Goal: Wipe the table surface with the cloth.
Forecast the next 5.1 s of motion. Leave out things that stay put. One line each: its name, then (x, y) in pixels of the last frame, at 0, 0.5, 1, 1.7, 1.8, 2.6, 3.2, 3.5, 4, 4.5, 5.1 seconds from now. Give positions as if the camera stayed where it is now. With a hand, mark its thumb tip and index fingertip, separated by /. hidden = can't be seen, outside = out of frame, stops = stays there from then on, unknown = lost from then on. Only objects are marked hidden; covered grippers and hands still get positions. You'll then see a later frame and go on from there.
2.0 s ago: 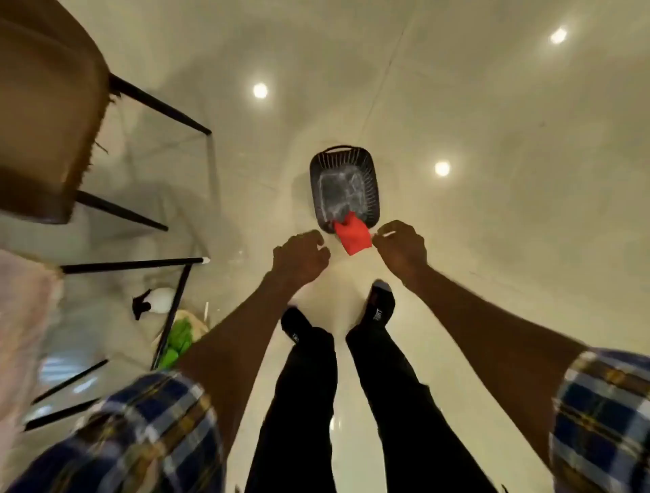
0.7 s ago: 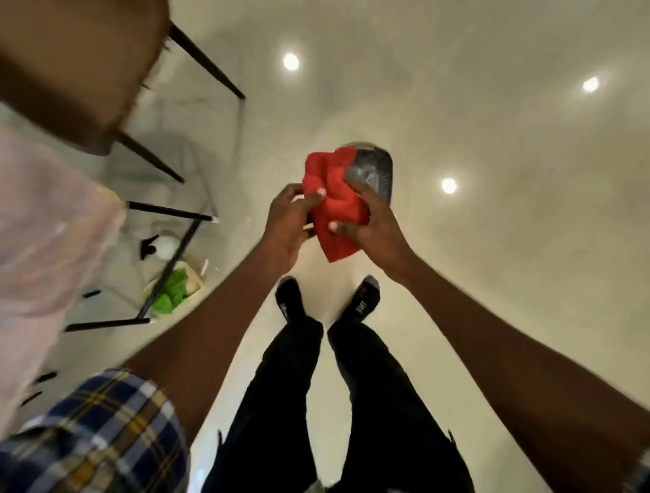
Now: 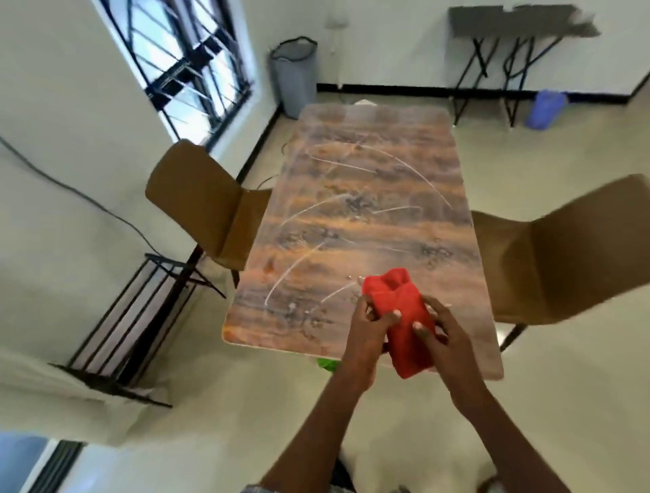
red cloth: (400, 319) (318, 307) (316, 296) (238, 316) (239, 315) (256, 274) (257, 260) (246, 315) (271, 278) (283, 271) (302, 269)
left hand: (402, 315)/(390, 296) (320, 309)/(315, 290) (277, 350)/(277, 345) (230, 346)/(235, 331) (229, 341)/(232, 330) (223, 326)/(234, 321) (212, 332)/(220, 336) (209, 343)/(218, 335) (224, 345)/(228, 344) (247, 327)/(245, 326) (259, 342)/(245, 322)
right hand: (409, 322)/(421, 295) (324, 322)/(310, 284) (318, 289)/(309, 292) (243, 338)/(218, 338) (245, 339)/(221, 337) (250, 290)/(240, 274) (252, 274)/(243, 258) (244, 338)/(228, 324) (259, 296)/(254, 275) (274, 287)/(269, 267) (292, 286)/(287, 266)

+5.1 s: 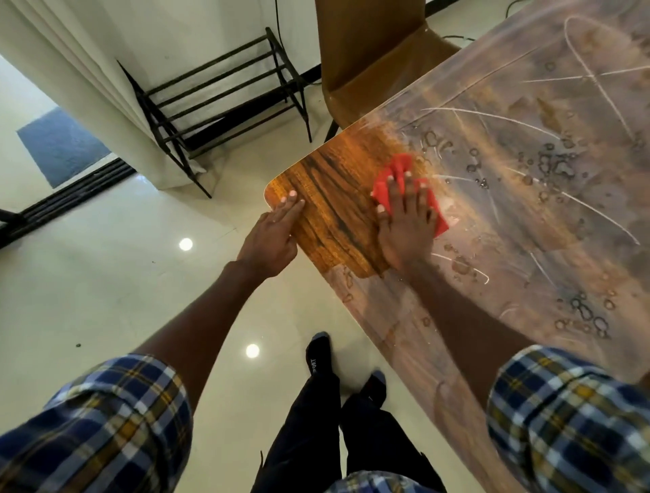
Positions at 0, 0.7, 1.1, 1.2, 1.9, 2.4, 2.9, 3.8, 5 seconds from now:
red cloth: (407, 194) (422, 205) (426, 216) (481, 204) (488, 241) (419, 322) (432, 359) (466, 424) (582, 399)
left hand: (293, 235)/(297, 198) (326, 242)/(313, 203) (326, 242)/(315, 205) (326, 242)/(316, 205) (362, 265)/(357, 239) (394, 288)/(388, 272) (403, 306)/(388, 283) (435, 371)/(428, 345) (477, 394)/(447, 364)
right hand: (378, 205)/(394, 175) (395, 215)/(408, 184) (413, 230)/(419, 198) (461, 212)/(478, 184) (468, 255)/(477, 227) (406, 345)/(397, 312) (411, 387)/(410, 349) (447, 454)/(441, 415) (572, 425)/(572, 391)

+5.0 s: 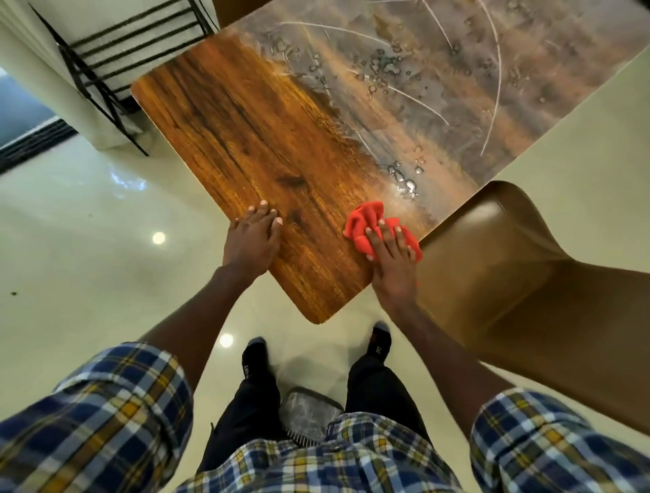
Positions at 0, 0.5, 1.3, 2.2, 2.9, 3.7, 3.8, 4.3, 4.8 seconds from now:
red cloth: (379, 232) (391, 206) (237, 19) outside outside (333, 8) (291, 53) (387, 25) (335, 88)
left hand: (279, 219)/(272, 211) (286, 199)/(281, 210) (237, 84)/(207, 57) (245, 89)/(207, 68) (244, 88)/(208, 68) (246, 89)/(212, 70) (245, 88)/(213, 71) (289, 105)/(273, 92) (310, 145)/(292, 128)
right hand: (373, 255)/(371, 227) (392, 181)/(384, 178) (247, 35)/(235, 6) (263, 19)/outside outside (325, 36)/(323, 4) (290, 84)/(277, 51) (378, 38)/(376, 29) (337, 108)/(327, 89)

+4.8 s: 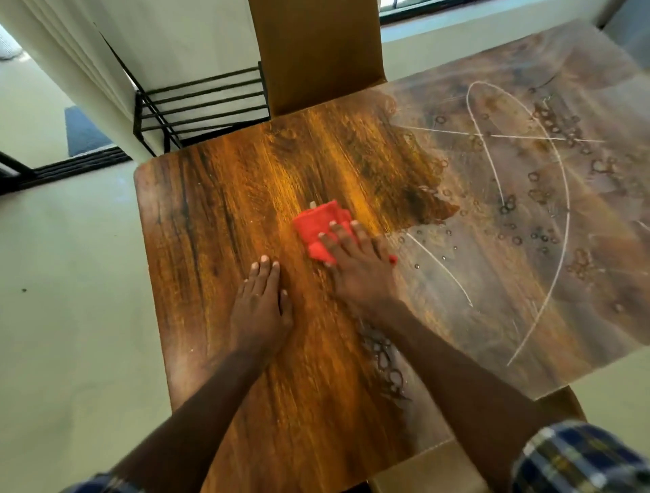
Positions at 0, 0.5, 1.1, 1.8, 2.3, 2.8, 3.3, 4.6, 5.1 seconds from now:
red cloth: (333, 233) (356, 268) (496, 265) (502, 340) (407, 397) (524, 375) (573, 352) (626, 302) (525, 315)
left hand: (284, 290)/(272, 262) (280, 317)/(274, 287) (303, 349)/(286, 315) (323, 409)/(319, 376) (333, 405)/(313, 366) (413, 431)/(398, 403) (446, 435)/(412, 403) (514, 403)/(476, 371) (504, 368)/(464, 347)
right hand: (328, 258)/(326, 229) (349, 311)/(346, 262) (482, 285)/(486, 260) (488, 366)/(492, 330) (409, 439)/(400, 398) (504, 401)/(508, 362) (560, 387)/(554, 347) (610, 342)/(608, 306) (524, 349)/(499, 322)

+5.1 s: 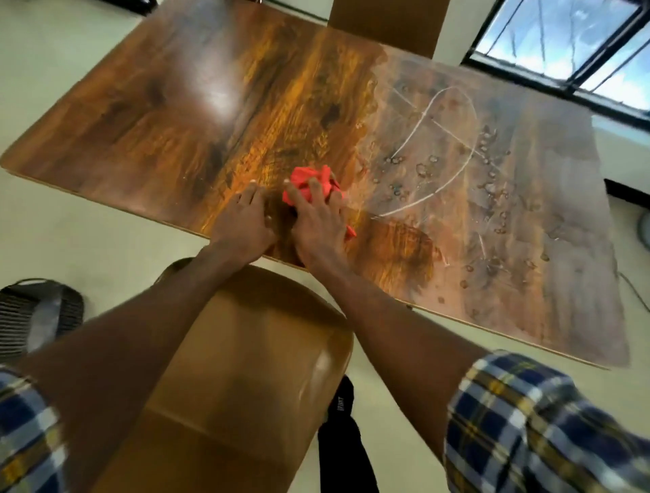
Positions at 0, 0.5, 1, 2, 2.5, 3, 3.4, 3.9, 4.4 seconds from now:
red cloth: (316, 193) (393, 186) (425, 172) (358, 115) (467, 133) (412, 92) (416, 73) (464, 74) (377, 44)
left hand: (274, 219)/(265, 196) (295, 198)/(283, 175) (296, 201)/(285, 176) (328, 135)/(316, 113) (334, 138)/(321, 117) (334, 119)/(320, 107) (347, 93)/(337, 84) (348, 95)/(341, 87) (352, 95)/(345, 81)
right hand: (296, 216)/(293, 181) (368, 211)/(377, 175) (399, 198)/(410, 165) (345, 142)/(341, 112) (444, 152)/(455, 123) (393, 113)/(395, 96) (399, 96)/(405, 66) (446, 77)/(450, 78) (364, 67)/(360, 44)

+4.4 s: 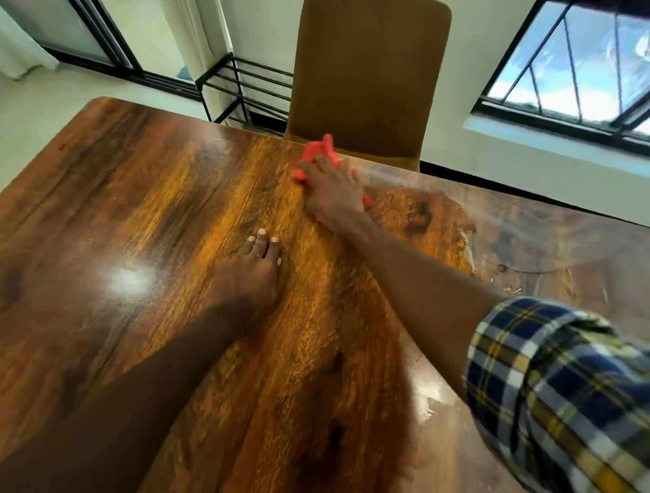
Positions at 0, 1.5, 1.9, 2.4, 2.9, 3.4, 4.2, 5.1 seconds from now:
red cloth: (325, 166) (463, 198) (566, 217) (588, 276) (440, 312) outside outside outside
left hand: (281, 261)/(276, 232) (424, 273)/(408, 237) (415, 269)/(409, 237) (397, 322)/(398, 284) (387, 337)/(391, 300) (378, 418)/(380, 371) (354, 473)/(360, 413) outside/(302, 476)
right hand: (309, 199)/(303, 166) (450, 228)/(450, 198) (544, 232)/(550, 203) (565, 292)/(577, 268) (417, 342)/(426, 304) (634, 404)/(628, 365) outside/(639, 464) outside

